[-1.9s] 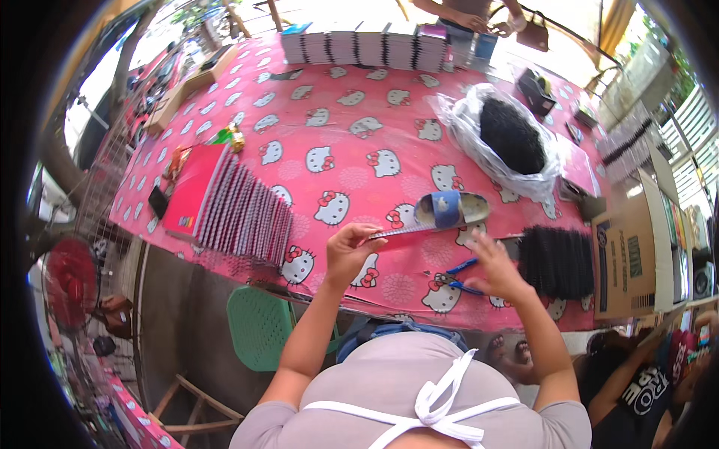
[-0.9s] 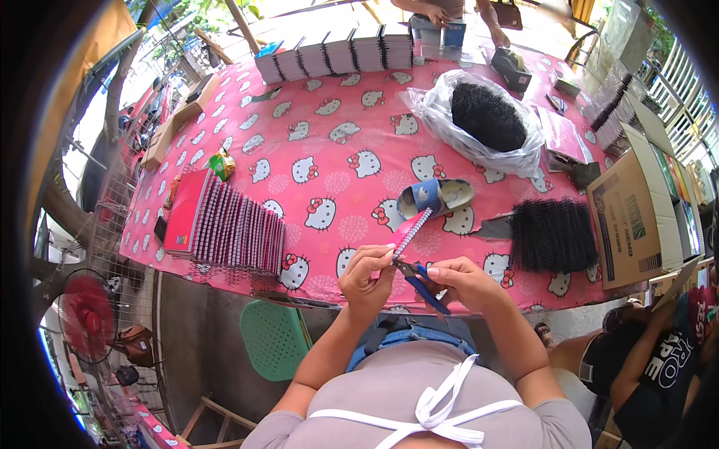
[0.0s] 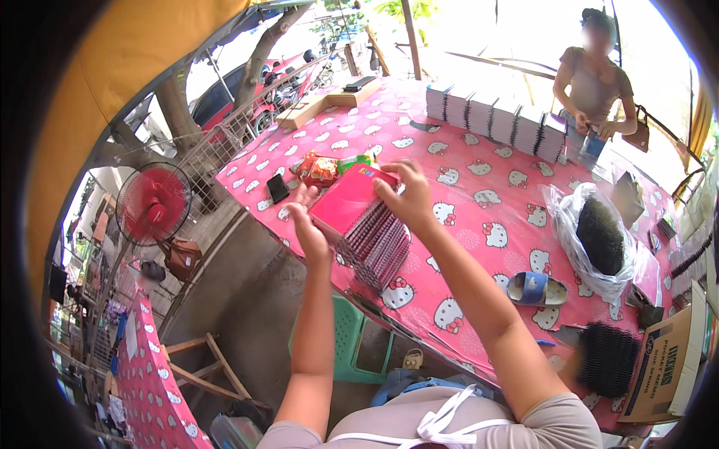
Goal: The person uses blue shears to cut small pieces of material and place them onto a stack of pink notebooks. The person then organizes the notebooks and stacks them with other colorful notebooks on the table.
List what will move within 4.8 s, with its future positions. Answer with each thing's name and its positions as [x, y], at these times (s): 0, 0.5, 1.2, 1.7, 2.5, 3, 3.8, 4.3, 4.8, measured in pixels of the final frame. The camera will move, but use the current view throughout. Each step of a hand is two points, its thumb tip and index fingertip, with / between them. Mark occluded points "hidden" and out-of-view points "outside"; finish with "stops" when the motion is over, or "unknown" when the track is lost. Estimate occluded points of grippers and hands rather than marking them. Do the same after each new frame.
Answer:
blue-handled shears: [543, 343] [543, 343] [464, 296] [377, 244] [384, 246] [384, 251] [380, 249] [387, 251] [382, 255]
left hand: [290, 202]/[302, 190] [230, 297]/[278, 245] [343, 254]/[323, 237] [347, 248]/[337, 244] [344, 245]/[334, 244] [348, 247]/[334, 244] [347, 248]/[334, 246] [349, 249]/[336, 244] [352, 253]/[339, 242]
right hand: [379, 179]/[386, 165] [506, 313]/[525, 281] [456, 310]/[469, 290] [369, 258]/[380, 227] [374, 255]/[409, 236] [374, 258]/[408, 239] [369, 263]/[401, 242] stops

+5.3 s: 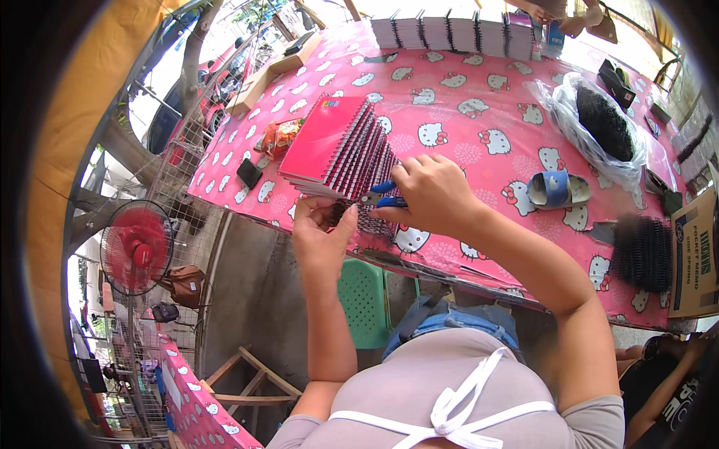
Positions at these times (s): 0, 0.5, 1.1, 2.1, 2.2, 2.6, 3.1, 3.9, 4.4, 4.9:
blue-handled shears: [383, 195] [387, 203] [389, 205] [394, 210] [402, 210] [402, 210] [401, 211] [396, 213] [399, 218] [401, 219]
bunch of black spiral coil offcuts: [336, 212] [339, 213] [340, 217] [343, 223] [341, 225] [345, 228] [344, 226] [351, 226] [348, 229] [354, 231]
left hand: [353, 208]/[330, 198] [355, 210]/[333, 201] [357, 212]/[337, 205] [361, 216]/[343, 211] [361, 217]/[342, 213] [365, 219]/[346, 217] [363, 218]/[347, 215] [371, 219]/[352, 216] [370, 223]/[356, 220] [378, 226]/[365, 221]
right hand: [378, 214]/[406, 182] [380, 222]/[415, 201] [386, 223]/[414, 200] [392, 229]/[423, 208] [399, 223]/[427, 201] [399, 223]/[426, 202] [396, 229]/[425, 209] [395, 231]/[419, 209] [401, 240]/[422, 219] [396, 234]/[425, 223]

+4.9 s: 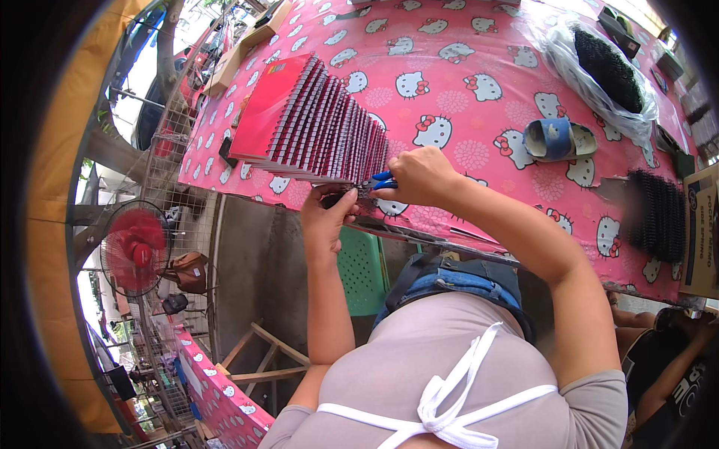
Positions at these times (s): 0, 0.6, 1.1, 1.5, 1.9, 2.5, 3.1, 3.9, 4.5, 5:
blue-handled shears: [381, 181] [379, 175] [387, 175] [384, 182] [383, 181] [388, 182] [390, 185] [395, 187] [396, 193] [417, 186]
bunch of black spiral coil offcuts: [330, 199] [338, 198] [337, 200] [336, 202] [342, 203] [349, 202] [349, 204] [357, 206] [353, 208] [367, 209]
left hand: [355, 191]/[342, 186] [361, 190]/[346, 189] [358, 192]/[345, 190] [358, 193]/[344, 190] [363, 195]/[348, 192] [370, 195]/[353, 191] [368, 197]/[354, 195] [377, 202]/[363, 197] [370, 205]/[358, 202] [380, 206]/[369, 199]
right hand: [376, 198]/[409, 182] [383, 192]/[394, 158] [385, 185]/[405, 155] [383, 197]/[411, 183] [382, 190]/[402, 163] [387, 192]/[406, 165] [394, 208]/[414, 186] [394, 199]/[410, 174] [399, 213]/[418, 191] [417, 200]/[441, 186]

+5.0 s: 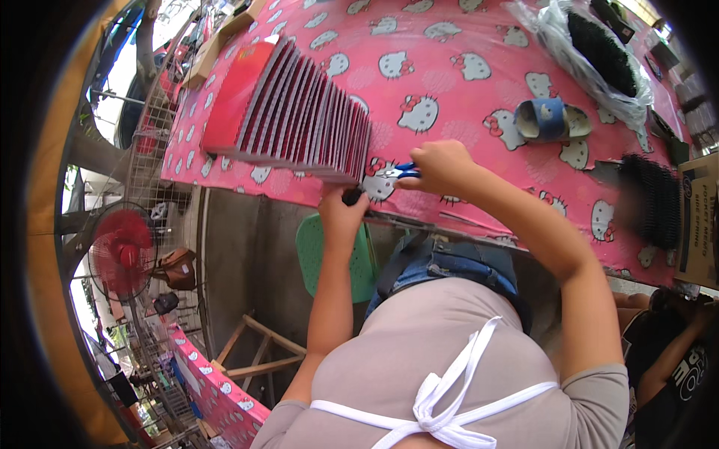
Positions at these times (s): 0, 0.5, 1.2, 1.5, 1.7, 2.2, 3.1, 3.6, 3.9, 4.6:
blue-handled shears: [403, 171] [572, 200] [499, 170] [323, 140] [304, 140] [318, 149] [330, 148] [336, 149] [336, 154] [340, 154]
bunch of black spiral coil offcuts: [352, 196] [534, 104] hidden hidden hidden hidden hidden hidden hidden hidden
left hand: [365, 193]/[354, 185] [545, 82]/[540, 86] outside [288, 78]/[296, 38] [287, 73]/[295, 37] [300, 89]/[306, 40] [312, 107]/[296, 114] [316, 100]/[297, 118] [309, 90]/[298, 122] [304, 95]/[295, 119]
right hand: [403, 185]/[428, 170] [589, 187]/[555, 196] [500, 170]/[491, 176] [328, 164]/[325, 118] [308, 159]/[303, 108] [315, 174]/[318, 134] [324, 167]/[331, 143] [328, 168]/[337, 142] [333, 169]/[335, 132] [336, 177]/[341, 144]

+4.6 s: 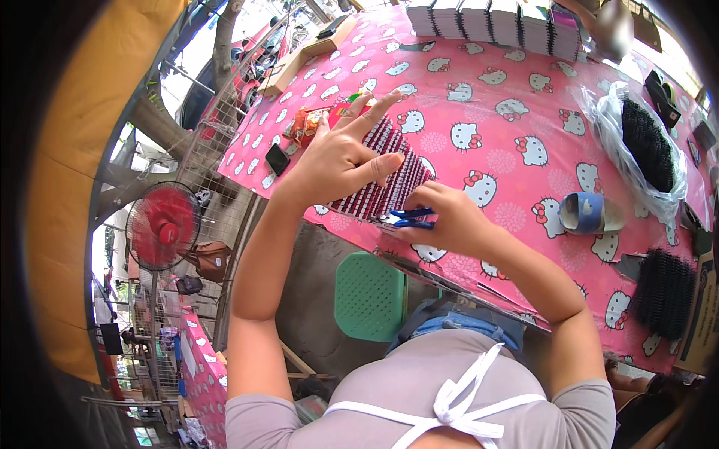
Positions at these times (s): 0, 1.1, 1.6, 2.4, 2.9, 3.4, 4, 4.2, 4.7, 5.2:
blue-handled shears: [409, 219] [404, 225] [415, 222] [405, 228] [421, 233] [411, 224] [421, 219] [414, 222] [416, 223] [422, 221]
left hand: [393, 165]/[378, 179] [398, 171]/[371, 176] [395, 172]/[372, 173] [388, 172]/[375, 177] [386, 168]/[386, 156] [367, 211]/[401, 200] [361, 214]/[398, 200] [363, 212]/[398, 200] [367, 213]/[397, 204] [370, 213]/[401, 204]
right hand: [402, 238]/[411, 209] [405, 232]/[418, 222] [409, 238]/[416, 211] [410, 232]/[424, 231] [409, 222]/[425, 232] [413, 239]/[414, 207] [421, 234]/[427, 204] [411, 237]/[420, 215] [414, 236]/[424, 207] [423, 235]/[423, 205]

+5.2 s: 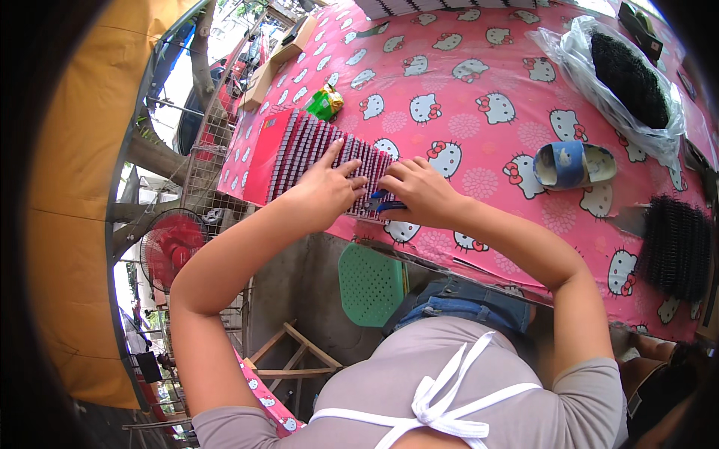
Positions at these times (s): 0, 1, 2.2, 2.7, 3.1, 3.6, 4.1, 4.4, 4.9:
blue-handled shears: [384, 202] [392, 217] [387, 209] [394, 205] [403, 219] [393, 208] [398, 209] [397, 207] [407, 219]
left hand: [330, 204]/[361, 190] [347, 204]/[373, 188] [347, 208]/[365, 195] [352, 206]/[372, 191] [353, 209]/[371, 192] [358, 208]/[375, 191] [360, 210]/[378, 194] [359, 210]/[374, 195] [365, 210]/[387, 193]
right hand: [388, 216]/[382, 186] [372, 205]/[395, 215] [386, 222]/[389, 197] [396, 220]/[394, 190] [382, 209]/[401, 214] [393, 221]/[397, 198] [401, 220]/[397, 192] [402, 219]/[397, 192] [390, 214]/[410, 216]

